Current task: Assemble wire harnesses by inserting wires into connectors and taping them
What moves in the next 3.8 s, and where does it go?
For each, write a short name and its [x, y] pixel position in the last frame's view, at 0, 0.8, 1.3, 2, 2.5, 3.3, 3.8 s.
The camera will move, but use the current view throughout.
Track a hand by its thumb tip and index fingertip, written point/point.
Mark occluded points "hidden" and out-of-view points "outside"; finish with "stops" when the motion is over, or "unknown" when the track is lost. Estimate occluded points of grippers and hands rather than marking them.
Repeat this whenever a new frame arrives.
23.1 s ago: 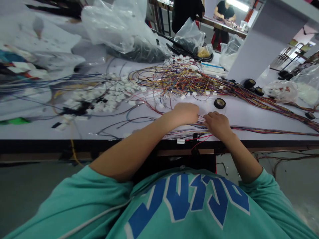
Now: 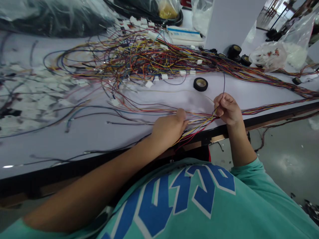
multicolored wire harness: [202, 121] [204, 120] [203, 121] [197, 120] [181, 124] [185, 121] [184, 127]
left hand: [186, 122]/[181, 119] [190, 123]/[193, 121] [199, 121]/[197, 124] [168, 115]/[169, 118] [130, 93]/[144, 95] [140, 102]/[150, 99] [142, 106]/[150, 104]
right hand: [221, 99]/[220, 103] [221, 97]/[220, 100] [220, 100]/[219, 102] [215, 98]/[218, 101] [153, 102]/[150, 95] [179, 86]/[174, 91] [171, 96]/[177, 109]

